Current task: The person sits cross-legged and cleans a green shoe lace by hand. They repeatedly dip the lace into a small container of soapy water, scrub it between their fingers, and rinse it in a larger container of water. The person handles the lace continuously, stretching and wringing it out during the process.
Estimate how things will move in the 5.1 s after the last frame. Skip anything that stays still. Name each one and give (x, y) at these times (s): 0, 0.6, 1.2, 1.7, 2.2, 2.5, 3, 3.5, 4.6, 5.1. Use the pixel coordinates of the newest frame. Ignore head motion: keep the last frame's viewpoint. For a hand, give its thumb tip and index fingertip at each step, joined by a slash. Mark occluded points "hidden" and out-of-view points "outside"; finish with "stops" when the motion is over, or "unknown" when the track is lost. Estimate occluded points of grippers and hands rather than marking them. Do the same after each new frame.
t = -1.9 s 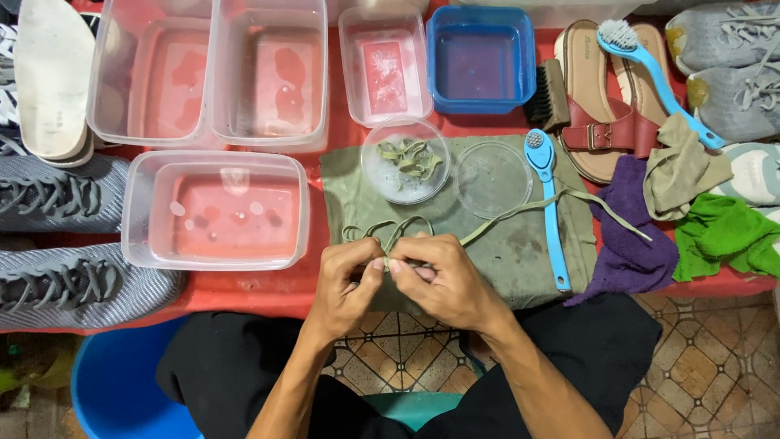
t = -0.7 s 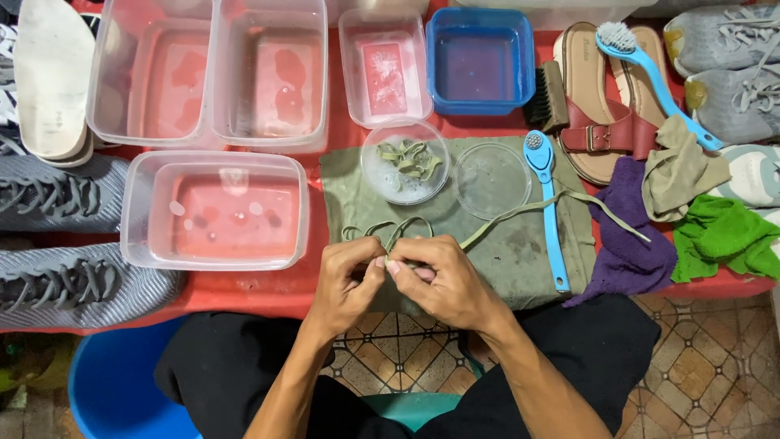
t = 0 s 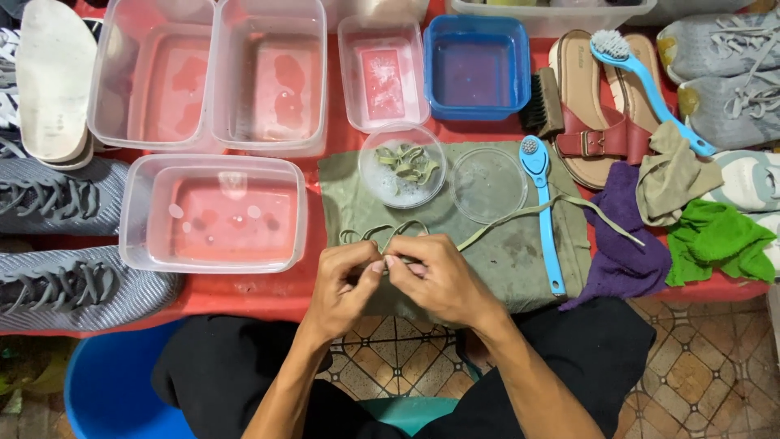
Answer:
green shoelace: (384, 260) (383, 259) (388, 259) (390, 259) (391, 251) (389, 250) (400, 244) (410, 241) (404, 240) (403, 248)
left hand: (382, 261)/(375, 283) (381, 256)/(374, 279) (388, 253)/(381, 276) (388, 254)/(381, 279) (389, 250)/(388, 259) (383, 244)/(384, 256) (363, 241)/(383, 253) (376, 241)/(386, 252) (363, 234)/(358, 252) (382, 242)/(391, 248)
right hand: (383, 253)/(400, 278) (387, 259)/(403, 283) (391, 258)/(401, 285) (390, 256)/(403, 278) (386, 247)/(393, 267) (391, 242)/(396, 262) (429, 219)/(432, 249) (438, 208)/(437, 247) (443, 232)/(445, 250) (413, 247)/(405, 237)

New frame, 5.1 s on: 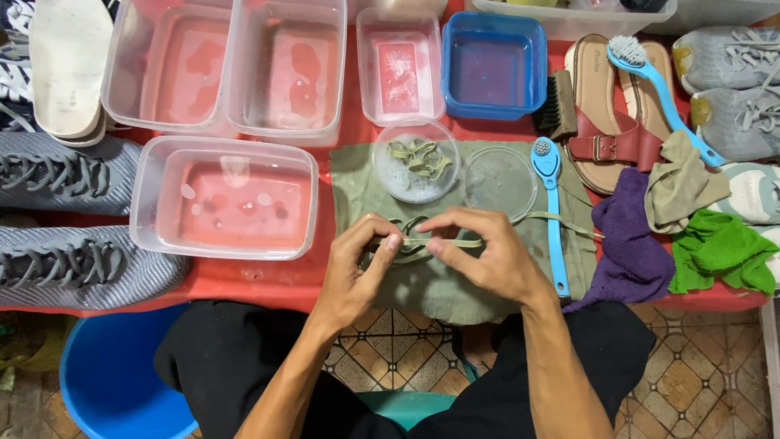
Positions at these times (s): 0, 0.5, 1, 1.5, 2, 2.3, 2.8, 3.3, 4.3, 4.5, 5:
green shoelace: (417, 241) (415, 238) (408, 238) (404, 249) (396, 247) (434, 226) (469, 211) (468, 208) (470, 212) (456, 225) (405, 243)
left hand: (396, 235)/(404, 241) (398, 236)/(395, 229) (403, 243)/(397, 223) (396, 247)/(398, 236) (394, 250)/(391, 244) (401, 252)/(374, 219) (399, 256)/(376, 219) (398, 254)/(379, 219) (397, 250)/(385, 228) (395, 247)/(388, 238) (405, 251)/(394, 246)
right hand: (427, 241)/(419, 231) (433, 243)/(425, 248) (417, 240)/(414, 235) (418, 244)/(416, 240) (409, 246)/(406, 240) (465, 194)/(465, 185) (498, 87)/(497, 85) (497, 76)/(496, 71) (496, 76)/(496, 73) (500, 119)/(498, 124) (414, 234)/(414, 233)

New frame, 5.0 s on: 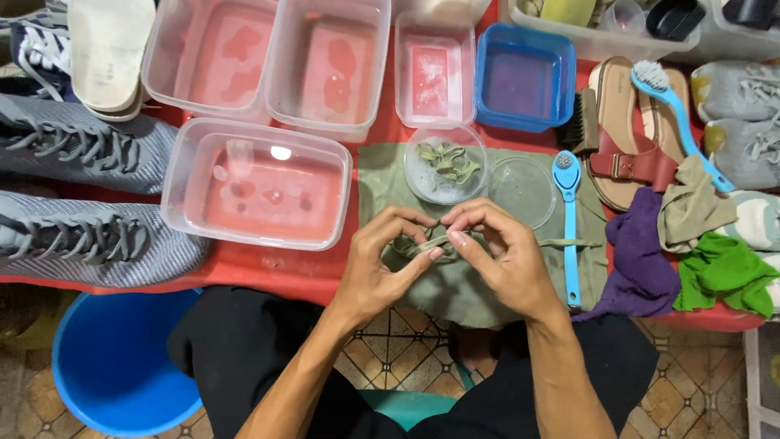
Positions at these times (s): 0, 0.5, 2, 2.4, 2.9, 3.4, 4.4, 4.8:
green shoelace: (439, 241) (444, 237) (423, 240) stops
left hand: (439, 249)/(429, 243) (437, 243)/(441, 247) (417, 241)/(423, 256) (421, 248)/(424, 264) (418, 247)/(421, 263) (416, 244)/(415, 261) stops
right hand: (448, 233)/(447, 232) (457, 234)/(454, 242) (431, 237)/(422, 249) (432, 236)/(423, 248) (438, 243)/(423, 256) (432, 247)/(417, 259) (426, 248)/(416, 261) (433, 244)/(419, 253)

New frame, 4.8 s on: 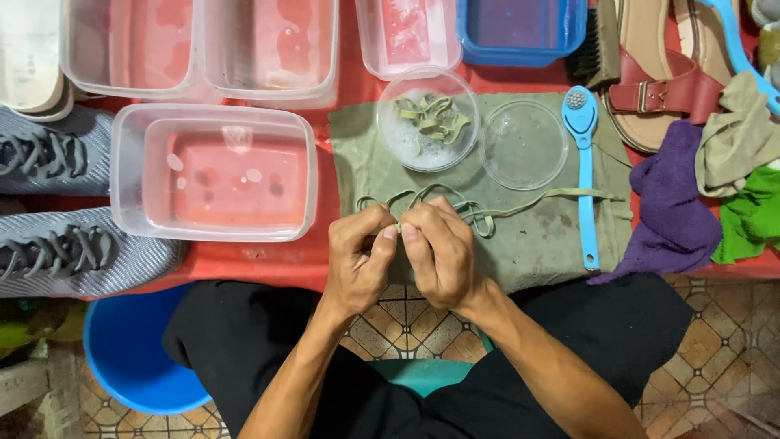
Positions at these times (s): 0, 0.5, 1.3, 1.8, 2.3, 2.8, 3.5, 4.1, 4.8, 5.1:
right hand: (411, 226)/(399, 236) (402, 232)/(397, 243) (403, 219)/(400, 232) (405, 221)/(400, 234) (402, 217)/(395, 229) (420, 207)/(413, 230) (406, 219)/(401, 241) (409, 224)/(411, 249) (409, 216)/(408, 241) (406, 224)/(413, 246)

